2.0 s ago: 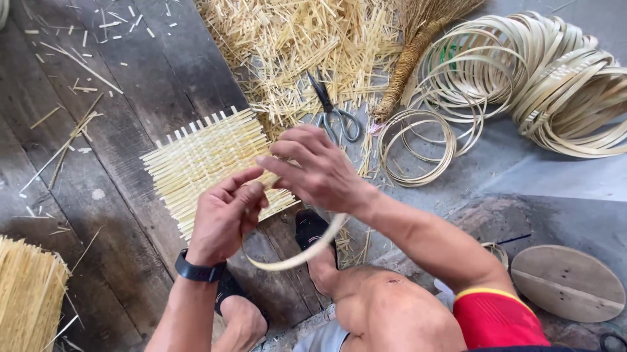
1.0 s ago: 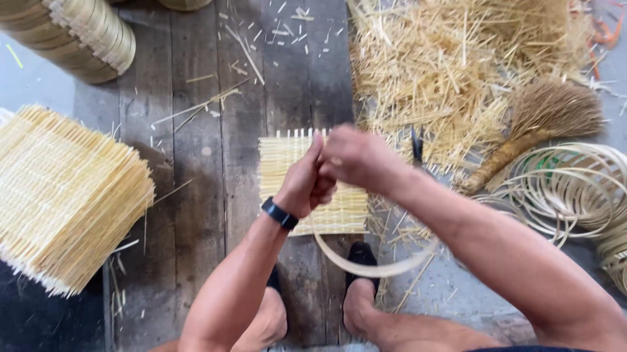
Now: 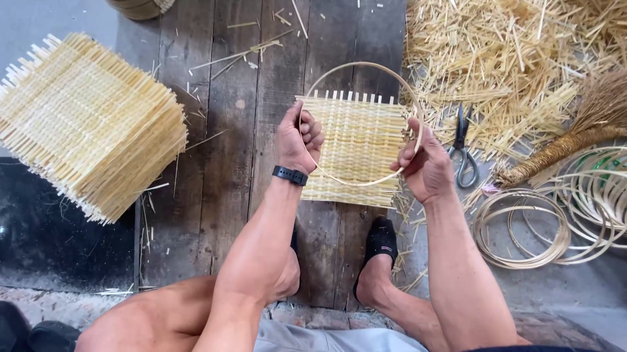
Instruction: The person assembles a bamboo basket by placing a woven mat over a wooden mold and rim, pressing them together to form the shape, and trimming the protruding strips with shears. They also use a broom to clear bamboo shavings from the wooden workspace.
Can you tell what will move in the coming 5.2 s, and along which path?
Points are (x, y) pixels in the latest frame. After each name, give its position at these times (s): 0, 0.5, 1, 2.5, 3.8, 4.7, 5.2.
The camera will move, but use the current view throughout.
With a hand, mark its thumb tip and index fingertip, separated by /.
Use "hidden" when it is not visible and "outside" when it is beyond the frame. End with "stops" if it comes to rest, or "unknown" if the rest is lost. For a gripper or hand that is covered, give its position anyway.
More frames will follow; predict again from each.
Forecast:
thin bamboo hoop: (361, 124) (350, 144) (348, 148) (351, 146) (344, 157) (335, 161) (346, 147)
woven bamboo mat: (353, 150) (353, 150) (353, 150) (348, 135) (345, 150) (346, 157) (355, 138)
round wooden mold: hidden hidden hidden hidden hidden (335, 159) (346, 147)
metal shears: (459, 147) (459, 147) (459, 147) (459, 147) (459, 147) (443, 151) (447, 175)
left hand: (297, 101)/(301, 119) (301, 129)/(301, 130) (304, 147)/(303, 139) (346, 109)/(347, 97) (343, 106)/(340, 112) (328, 200)/(329, 182) (351, 165)/(366, 135)
right hand: (428, 131)/(409, 124) (400, 145)/(400, 141) (394, 149)/(397, 143) (319, 194)/(325, 154) (370, 118)/(366, 134) (431, 179)/(454, 171) (429, 193)/(435, 190)

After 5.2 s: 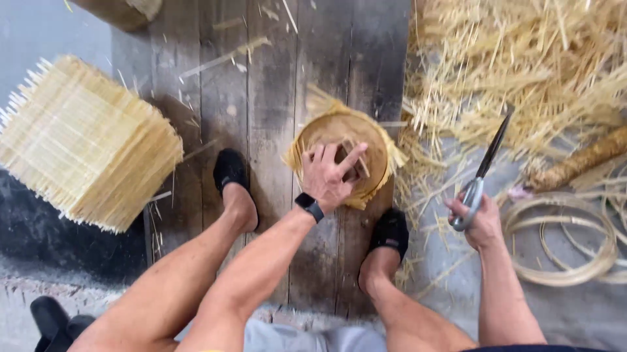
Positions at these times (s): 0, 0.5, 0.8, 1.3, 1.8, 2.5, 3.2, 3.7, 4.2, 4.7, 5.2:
thin bamboo hoop: (343, 156) (340, 164) (342, 168) (351, 175) (355, 173) (353, 173) (351, 178) (349, 176) (353, 180) (355, 178) (353, 175)
woven bamboo mat: (343, 154) (341, 162) (342, 166) (351, 175) stops
round wooden mold: (343, 156) (340, 164) (343, 168) (353, 175) (357, 174) (355, 174) (352, 178) (350, 176) (355, 181) (355, 178) (354, 175)
metal shears: (480, 176) (384, 180) (416, 186) (415, 173) (415, 167) (417, 166) (418, 173) (411, 166) (407, 168) (408, 162) (413, 163)
left hand: (352, 175)/(364, 143) (341, 184)/(367, 157) (364, 185)/(331, 140) (369, 190)/(336, 143) (357, 203)/(363, 148) (368, 191)/(352, 141) (345, 197)/(375, 159) (369, 199)/(360, 160) (352, 210)/(373, 183) (372, 200)/(353, 146) (357, 204)/(374, 155)
right hand: (452, 200)/(461, 196) (372, 197)/(382, 209) (407, 200)/(432, 195) (417, 185)/(439, 181) (430, 183)/(445, 182) (422, 180)/(445, 172) (425, 187)/(447, 178) (415, 185)/(439, 174) (419, 181)/(440, 174) (419, 180)/(435, 173) (425, 174)/(441, 173)

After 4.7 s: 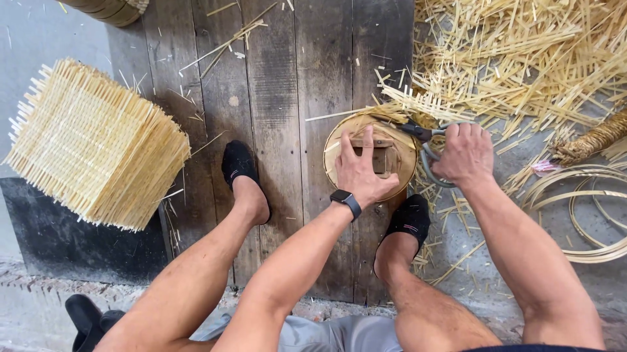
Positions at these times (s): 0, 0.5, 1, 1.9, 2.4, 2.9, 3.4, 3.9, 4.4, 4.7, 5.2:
thin bamboo hoop: (370, 157) (367, 154) (367, 158) (370, 163) (374, 163) (378, 168) (378, 167) (379, 166) (380, 155) (375, 166) (359, 150)
round wooden mold: (370, 157) (369, 155) (369, 158) (372, 164) (374, 164) (375, 176) (375, 170) (378, 164) stops
metal shears: (425, 135) (431, 135) (452, 143) (436, 147) (449, 149) (490, 134) stops
left hand: (390, 178)/(366, 124) (375, 184)/(388, 131) (359, 188)/(394, 150) (383, 188)/(369, 139) (388, 185)/(370, 137) (383, 125)/(376, 124) (339, 137)/(335, 137) (338, 152)/(338, 151) (353, 182)/(356, 178) (342, 164)/(345, 153) (340, 159)/(342, 146)
right hand: (439, 153)/(456, 144) (445, 146)/(462, 143) (463, 153)/(475, 150) (445, 163)/(465, 158) (456, 163)/(475, 166) (415, 156)/(419, 153) (416, 173)/(419, 170) (422, 173)/(419, 169) (410, 180)/(409, 179) (378, 197)/(414, 135) (377, 163)/(376, 153)

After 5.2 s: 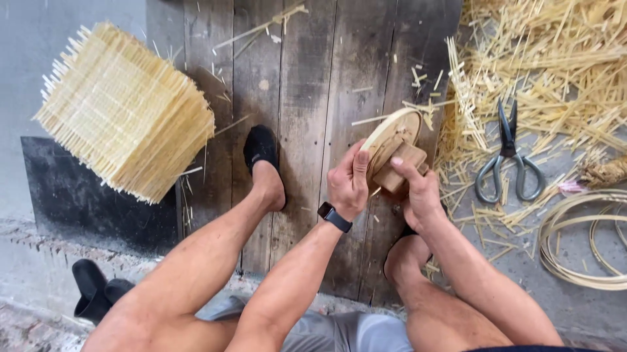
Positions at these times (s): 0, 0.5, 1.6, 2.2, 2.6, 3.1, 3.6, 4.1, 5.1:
thin bamboo hoop: (390, 145) (350, 140) (345, 145) (261, 5) outside stops
woven bamboo mat: hidden (350, 140) (345, 145) (261, 5) outside stops
round wooden mold: (396, 158) (465, 160) (473, 197) (462, 226) (438, 194) (387, 145) (387, 143) (387, 143) hidden
woven bamboo mat: hidden hidden hidden hidden hidden hidden (101, 115) (107, 113) (360, 163)
left hand: (363, 152)/(363, 140) (315, 111)/(316, 120) (383, 184)/(371, 155) (271, 64)/(279, 54) (297, 76)/(291, 63) (324, 138)/(322, 129) (150, 145)/(129, 130) (138, 153)/(120, 133) (333, 216)/(348, 204)
right hand: (397, 161)/(395, 151) (500, 173)/(473, 147) (501, 212)/(484, 193) (488, 239)/(481, 215) (459, 218)/(447, 196) (407, 165)/(407, 161) (436, 178)/(422, 180) (437, 181)/(424, 182) (421, 174)/(416, 166)

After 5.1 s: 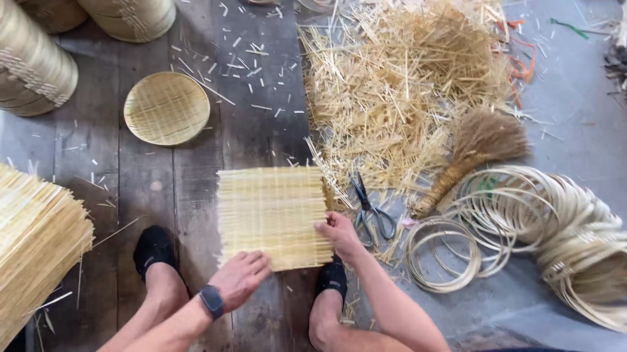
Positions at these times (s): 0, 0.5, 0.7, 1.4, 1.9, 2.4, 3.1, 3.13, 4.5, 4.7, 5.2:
woven bamboo mat: (273, 218) (278, 212) (280, 212) (275, 199) (275, 198) (274, 213) stops
thin bamboo hoop: hidden hidden hidden hidden (450, 243) (417, 249) (318, 263) (317, 259) (290, 207) stops
left hand: (259, 273)/(271, 258) (241, 221)/(234, 219) (245, 218)/(235, 211) (274, 251)/(290, 208) (270, 250)/(288, 205) (315, 198)/(308, 174) (260, 172)/(271, 204) (262, 175)/(272, 202) (246, 205)/(244, 199) stops
right hand: (322, 220)/(316, 216) (317, 225)/(318, 221) (318, 224)/(320, 219) (345, 213)/(347, 208) (453, 239)/(470, 226) (421, 195)/(421, 195) (279, 204)/(288, 196) (282, 201)/(295, 189) (326, 203)/(328, 192) (325, 205)/(327, 194) (325, 199)/(329, 192)

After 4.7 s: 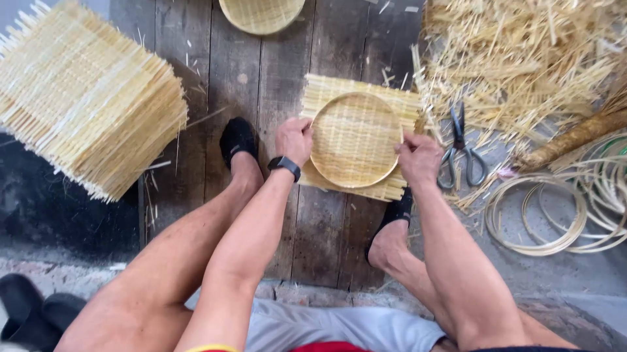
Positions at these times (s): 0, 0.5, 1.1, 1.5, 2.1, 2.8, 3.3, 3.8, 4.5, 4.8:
round wooden mold: hidden hidden hidden hidden hidden hidden (346, 141) (354, 136) (351, 140) (361, 143)
metal shears: (459, 145) (459, 145) (459, 145) (459, 145) (459, 145) (459, 145) (449, 144) (443, 159) (423, 162) (406, 153)
woven bamboo mat: (359, 137) (359, 137) (359, 137) (359, 137) (363, 112) (359, 124) (366, 139) (377, 120) (371, 128) (379, 132)
left hand: (310, 129)/(311, 122) (312, 129)/(310, 121) (307, 136)/(304, 129) (308, 139)/(302, 129) (348, 87)/(352, 86) (363, 101)/(354, 89) (322, 185)/(331, 173) (368, 152)/(359, 125) (366, 157)/(345, 113) (370, 162)/(355, 112)
right hand: (397, 145)/(403, 133) (400, 138)/(407, 131) (394, 140)/(401, 131) (390, 143)/(396, 130) (335, 170)/(330, 137) (432, 84)/(422, 85) (440, 174)/(459, 162) (429, 186)/(431, 180) (407, 176)/(422, 183) (413, 167)/(429, 162)

